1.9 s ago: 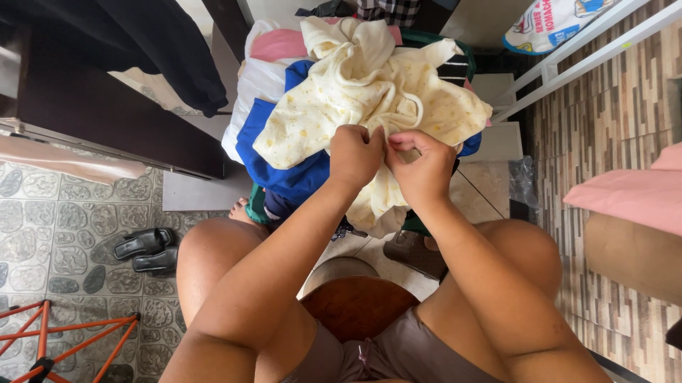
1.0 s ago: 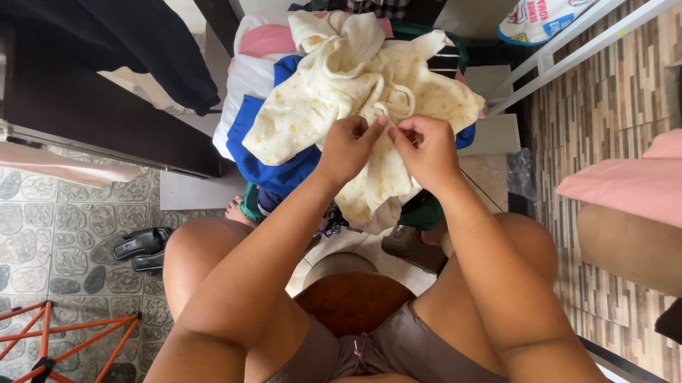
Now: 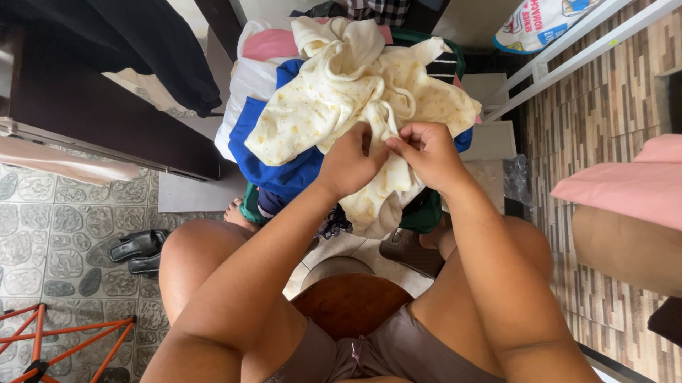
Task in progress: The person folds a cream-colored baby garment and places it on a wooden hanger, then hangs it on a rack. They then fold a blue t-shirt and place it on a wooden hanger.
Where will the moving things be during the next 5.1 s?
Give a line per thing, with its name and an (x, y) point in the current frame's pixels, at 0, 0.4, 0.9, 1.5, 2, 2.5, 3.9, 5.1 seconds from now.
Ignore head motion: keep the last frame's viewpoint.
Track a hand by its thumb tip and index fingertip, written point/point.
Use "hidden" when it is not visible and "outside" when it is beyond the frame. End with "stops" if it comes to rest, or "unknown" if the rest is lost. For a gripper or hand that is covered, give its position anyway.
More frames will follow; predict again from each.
left hand: (392, 143)/(373, 149) (383, 140)/(378, 157) (378, 135)/(379, 153) (382, 142)/(375, 154) (391, 154)/(386, 157) (373, 147)/(363, 165) (377, 156)/(382, 156) (383, 158)/(379, 155)
right hand: (388, 140)/(395, 145) (390, 138)/(385, 140) (388, 144)/(386, 141) (388, 147)/(391, 152) (402, 136)/(401, 144) (385, 153)/(385, 160) (386, 155)/(391, 150) (391, 149)/(393, 144)

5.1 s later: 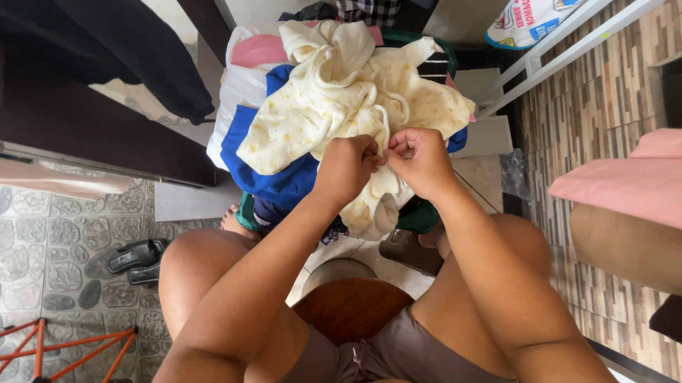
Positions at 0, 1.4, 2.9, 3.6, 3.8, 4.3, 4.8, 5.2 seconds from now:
left hand: (378, 162)/(374, 159) (381, 159)/(379, 154) (377, 159)/(368, 155) (380, 179)/(373, 178) (377, 177)/(371, 177) (378, 177)/(373, 169) (381, 166)/(372, 161) (380, 162)/(373, 160)
right hand: (386, 153)/(388, 147) (393, 154)/(391, 144) (378, 165)/(379, 147) (382, 161)/(382, 148) (384, 175)/(387, 176) (387, 187)/(383, 179) (394, 181)/(388, 161) (395, 185)/(388, 161)

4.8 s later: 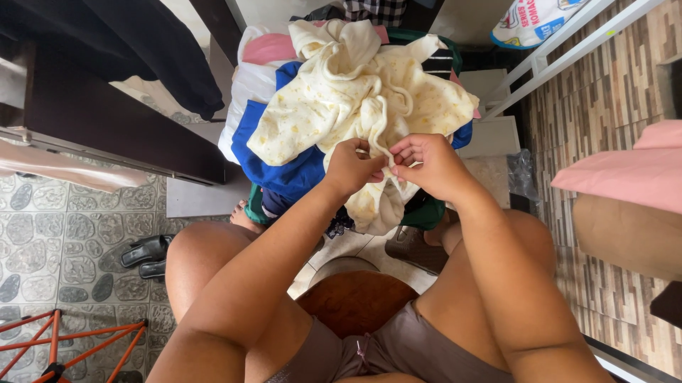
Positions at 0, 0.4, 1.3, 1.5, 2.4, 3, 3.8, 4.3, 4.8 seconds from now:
left hand: (386, 158)/(377, 154) (384, 154)/(378, 153) (385, 149)/(377, 149) (385, 148)/(377, 149) (380, 147)/(377, 143) (380, 149)/(376, 145) (380, 145)/(372, 144) (350, 112)/(339, 121) (329, 132)/(307, 116)
right hand: (398, 172)/(392, 154) (399, 176)/(392, 153) (392, 164)/(395, 151) (392, 161)/(397, 149) (401, 159)/(406, 146) (401, 161)/(400, 145) (391, 164)/(394, 134) (395, 159)/(396, 138) (400, 130)/(424, 76)

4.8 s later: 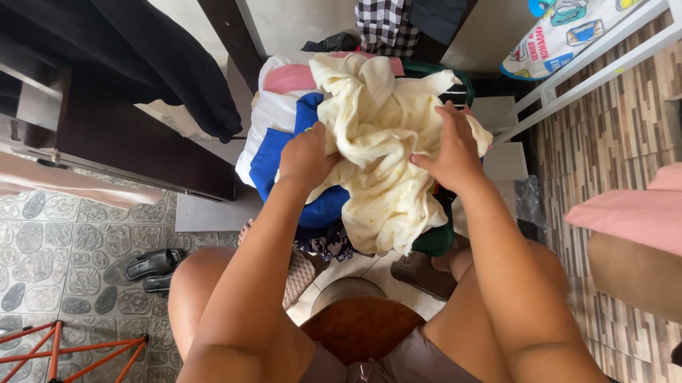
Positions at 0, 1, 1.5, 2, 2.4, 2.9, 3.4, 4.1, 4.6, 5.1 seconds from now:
cream hooded baby garment: (382, 149) (365, 152) (365, 152) (371, 148) (365, 144) (368, 153) (371, 146) (356, 142) (369, 167) (352, 164)
left hand: (343, 160)/(322, 144) (336, 165)/(321, 173) (336, 144)/(326, 150) (302, 142)/(305, 157) (297, 114)/(272, 117) (318, 154)/(306, 168) (292, 158)/(295, 131) (262, 138)/(265, 126) (274, 179)/(285, 160) (293, 134)/(267, 104)
right hand: (413, 160)/(437, 110) (398, 157)/(411, 172) (417, 147)/(417, 154) (428, 134)/(453, 132) (431, 131)/(445, 134) (442, 146)/(442, 149) (488, 124)/(469, 112) (449, 141)/(440, 119) (480, 151)/(471, 158) (436, 130)/(454, 104)

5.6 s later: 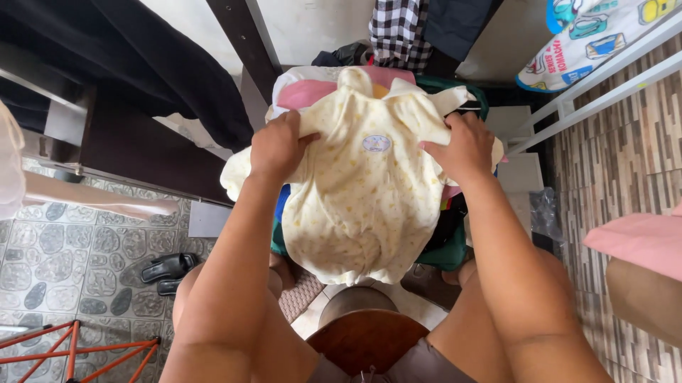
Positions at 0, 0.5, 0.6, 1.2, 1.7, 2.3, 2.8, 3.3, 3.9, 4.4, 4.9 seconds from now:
cream hooded baby garment: (364, 179) (364, 187) (364, 192) (371, 196) (375, 198) stops
wooden hanger with metal hook: (379, 93) (395, 99) (385, 111) (395, 131) (388, 149) (388, 135) (386, 132) (386, 151) (392, 167) (388, 159) (394, 151)
left hand: (316, 138)/(294, 128) (329, 163)/(297, 114) (343, 165)/(319, 133) (349, 169)/(354, 140) (358, 158)/(379, 144) (352, 140)/(348, 131) (341, 123)/(347, 117) (362, 132)/(354, 131) (343, 95)/(378, 127) (316, 122)/(316, 122) (318, 112)/(335, 104)
right hand: (423, 146)/(447, 126) (429, 146)/(454, 138) (425, 151)/(448, 143) (427, 126)/(424, 123) (406, 141)/(411, 138) (425, 134)/(423, 141) (418, 140)/(415, 142) (404, 136)/(409, 131) (435, 117)/(424, 118) (453, 122)/(452, 123) (453, 121)/(446, 117)

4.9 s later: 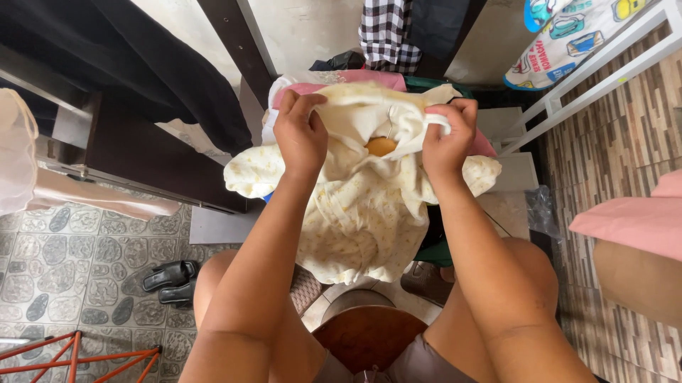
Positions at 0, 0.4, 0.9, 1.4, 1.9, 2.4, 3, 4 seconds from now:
wooden hanger with metal hook: (382, 146) (379, 141) (380, 141) (395, 138) (392, 128) (393, 117) (384, 111) (383, 112)
left hand: (308, 111)/(324, 103) (349, 132)/(324, 116) (332, 178)/(324, 137) (340, 171)/(361, 139) (362, 165)/(348, 147) (350, 160)/(346, 129) (359, 144)/(338, 122) (331, 96)/(321, 92)
right hand: (437, 117)/(429, 112) (417, 130)/(430, 108) (396, 134)/(396, 122) (392, 124)/(393, 126) (404, 110)/(402, 112) (418, 122)/(431, 117) (404, 145)/(418, 114) (402, 138)/(414, 111)

